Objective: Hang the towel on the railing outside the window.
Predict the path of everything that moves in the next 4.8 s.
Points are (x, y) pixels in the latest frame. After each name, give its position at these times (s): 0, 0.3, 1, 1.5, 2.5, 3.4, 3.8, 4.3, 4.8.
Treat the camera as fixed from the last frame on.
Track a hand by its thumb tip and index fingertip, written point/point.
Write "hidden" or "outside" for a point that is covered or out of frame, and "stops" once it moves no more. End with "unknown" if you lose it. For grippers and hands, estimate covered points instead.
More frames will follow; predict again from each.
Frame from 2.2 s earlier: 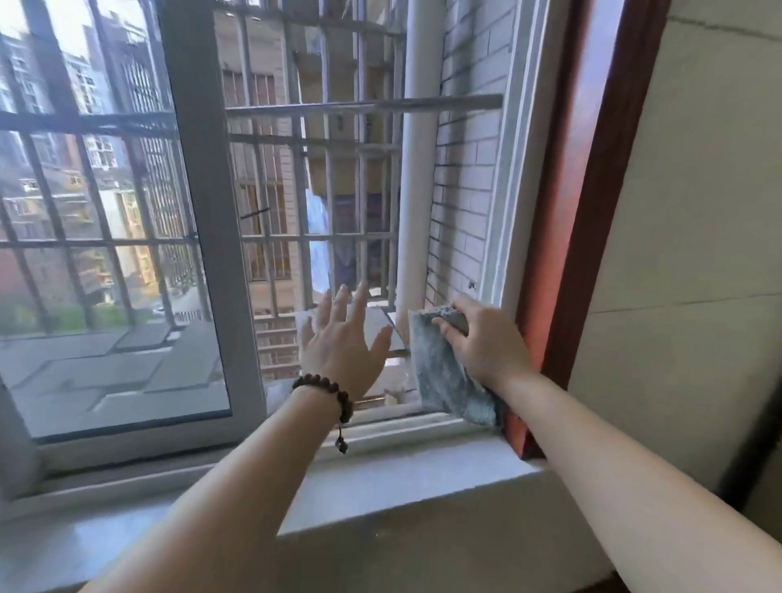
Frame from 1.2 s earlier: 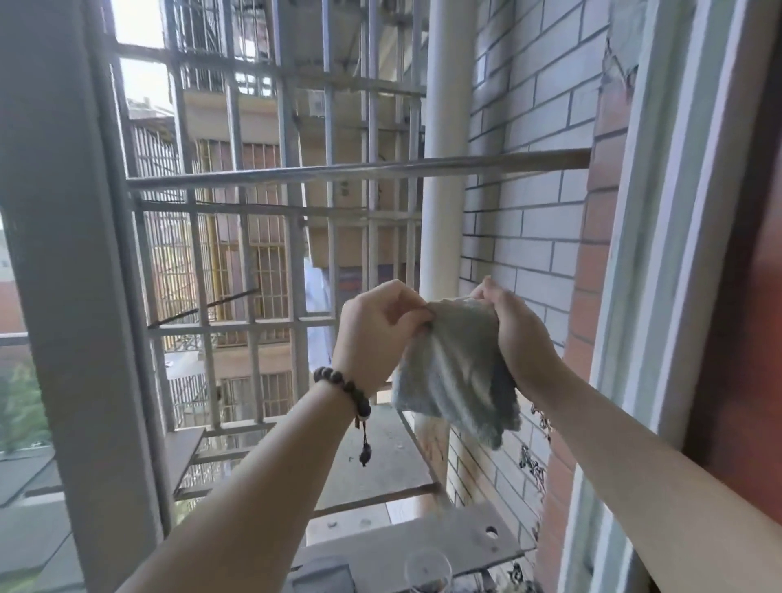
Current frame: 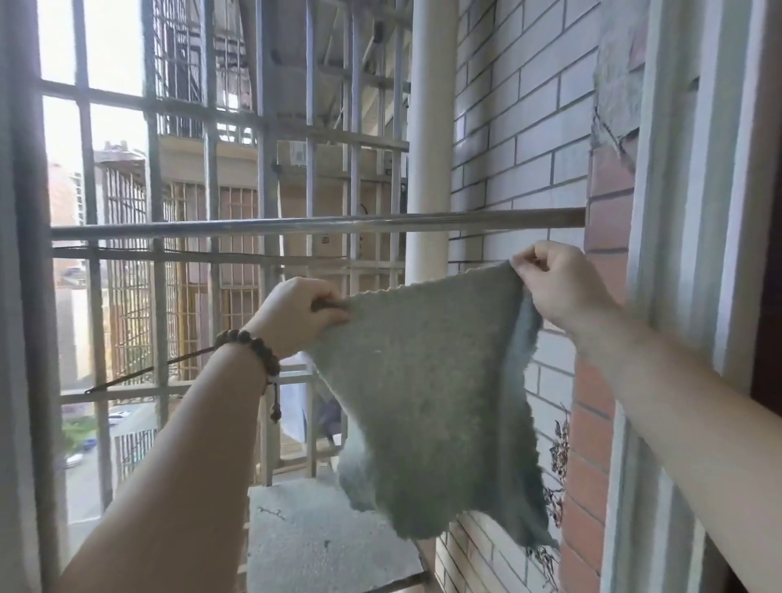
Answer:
gray-green towel: (434, 397) (412, 370) (404, 249) (407, 266) (407, 263) stops
left hand: (348, 312)/(340, 318) (316, 278)/(322, 281) (327, 165)/(334, 161) (326, 188)/(323, 192) (292, 194)/(300, 188) (343, 206)/(341, 208) (349, 209)/(346, 212) (303, 253)/(320, 269) (331, 281)/(332, 289)
right hand: (510, 256)/(508, 272) (505, 239)/(511, 257) (482, 139)/(481, 151) (446, 206)/(452, 207) (457, 205)/(454, 210) (465, 200)/(467, 206) (466, 206)/(469, 212) (496, 243)/(486, 254) (470, 278)/(466, 286)

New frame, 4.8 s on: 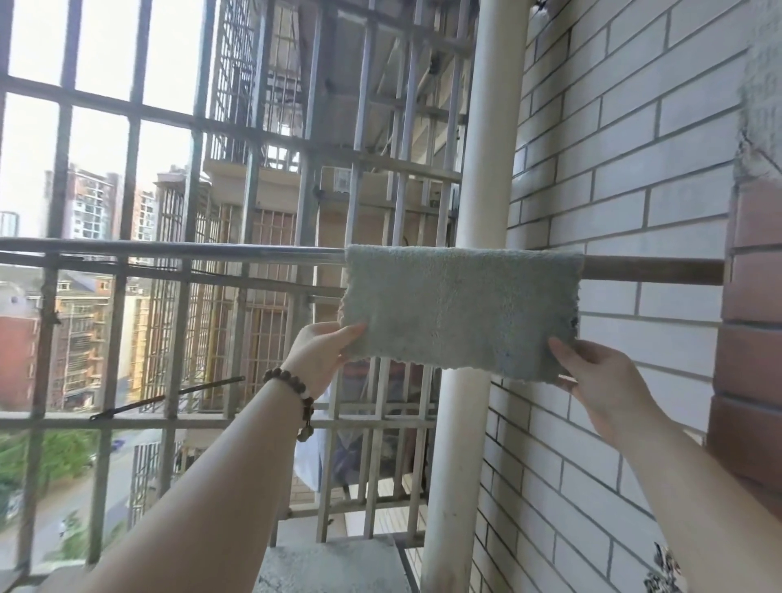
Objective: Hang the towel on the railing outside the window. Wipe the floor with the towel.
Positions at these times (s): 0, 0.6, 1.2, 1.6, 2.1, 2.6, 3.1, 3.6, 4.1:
left hand: (367, 325)/(368, 334) (358, 279)/(367, 288) (360, 304)/(366, 314) (362, 338)/(359, 333) (354, 356)/(325, 331) (381, 509)/(350, 443) outside unknown
right hand: (546, 339)/(540, 348) (549, 298)/(544, 301) (557, 315)/(548, 327) (542, 353)/(560, 333) (547, 375)/(552, 392) (543, 502)/(554, 463) outside unknown

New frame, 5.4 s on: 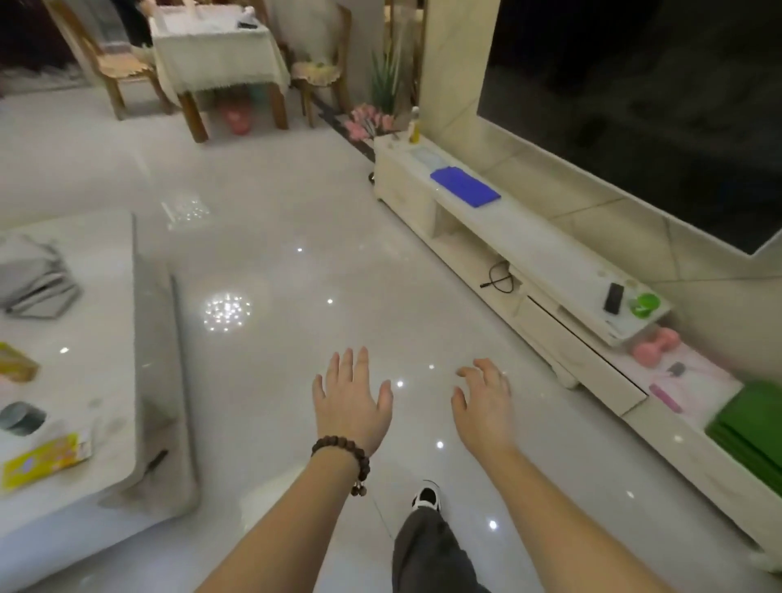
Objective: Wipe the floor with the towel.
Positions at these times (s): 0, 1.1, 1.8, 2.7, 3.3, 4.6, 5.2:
left hand: (385, 374)/(360, 342) (343, 158)/(331, 150) (369, 117)/(365, 113) (415, 141)/(419, 139) (425, 157)/(433, 152) (418, 159)/(425, 152) (402, 150)/(407, 147)
right hand: (460, 395)/(461, 378) (386, 172)/(386, 170) (399, 132)/(403, 131) (431, 159)/(435, 159) (442, 161)/(444, 161) (438, 156)/(440, 159) (404, 149)/(410, 154)

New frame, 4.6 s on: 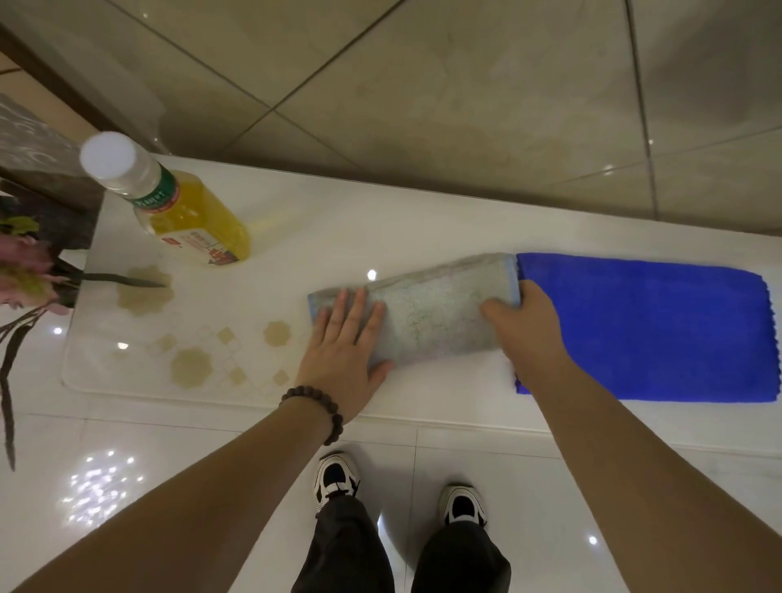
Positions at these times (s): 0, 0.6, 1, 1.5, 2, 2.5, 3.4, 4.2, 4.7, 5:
gray cloth with light blue trim: (418, 313) (351, 323) (345, 329) (362, 325) (357, 323) (367, 333) outside outside outside outside
left hand: (390, 351)/(376, 293) (284, 369)/(267, 320) (270, 370)/(256, 339) (334, 344)/(331, 332) (339, 351)/(327, 292) (249, 401)/(239, 357) outside outside outside outside
right hand: (486, 303)/(493, 304) (295, 369)/(316, 334) (333, 312)/(354, 271) (397, 304)/(404, 270) (351, 329)/(355, 296) (325, 360)/(333, 306) outside outside outside outside

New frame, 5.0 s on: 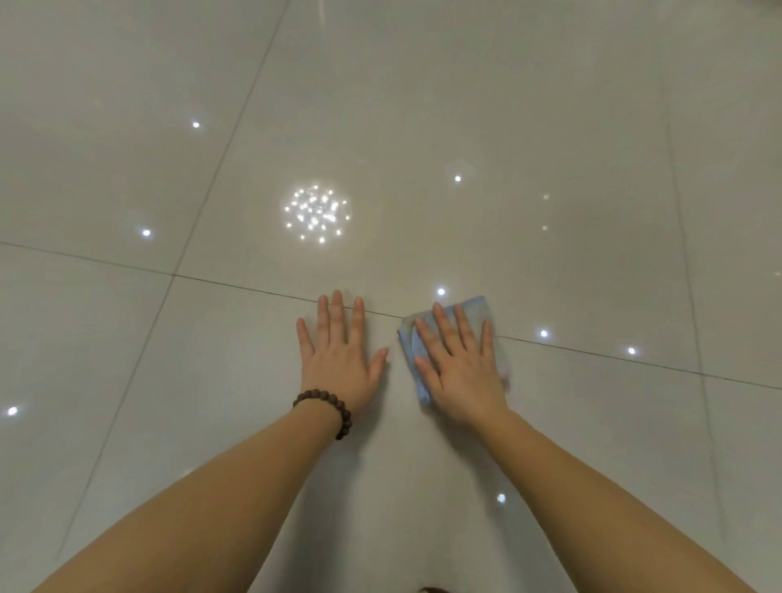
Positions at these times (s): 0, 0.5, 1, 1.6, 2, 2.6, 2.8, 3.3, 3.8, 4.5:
gray cloth with light blue trim: (452, 348) (447, 271) (502, 261) (556, 282) (610, 354) (539, 346) (666, 365) (185, 367) (189, 331) (341, 379)
left hand: (383, 343)/(353, 296) (373, 340)/(345, 296) (371, 341)/(343, 297) (370, 341)/(341, 298) (369, 340)/(341, 298) (367, 341)/(344, 296) (371, 340)/(342, 295) (192, 425)/(139, 403) (195, 420)/(133, 402) (277, 453)/(224, 415)
right hand: (418, 356)/(422, 314) (411, 269)/(430, 236) (469, 248)/(494, 225) (521, 263)/(551, 251) (573, 350)/(597, 326) (505, 353)/(515, 317) (638, 364)/(663, 353) (171, 423)/(141, 390) (165, 361)/(152, 327) (332, 419)/(312, 385)

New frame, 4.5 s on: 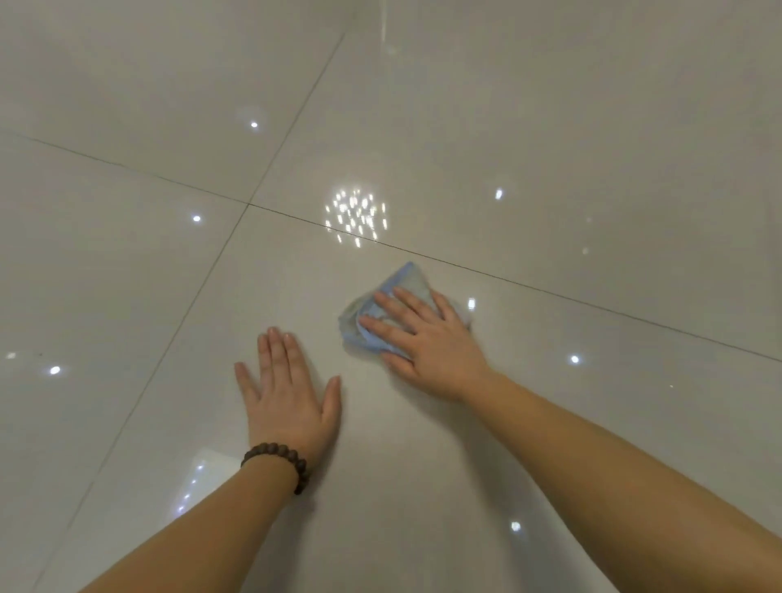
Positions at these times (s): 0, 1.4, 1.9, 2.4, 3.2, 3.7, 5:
gray cloth with light blue trim: (400, 314) outside (664, 434) (309, 442) (323, 266) (460, 352) outside
left hand: (331, 375)/(282, 333) (480, 425)/(427, 369) (387, 450)/(335, 389) (220, 469)/(150, 439) (224, 466)/(156, 435) (225, 465)/(153, 435) outside/(361, 560)
right hand: (387, 351)/(370, 317) (743, 450)/(768, 428) (620, 443)/(639, 401) (290, 503)/(270, 454) (283, 284)/(296, 246) (419, 364)/(440, 325) outside/(534, 592)

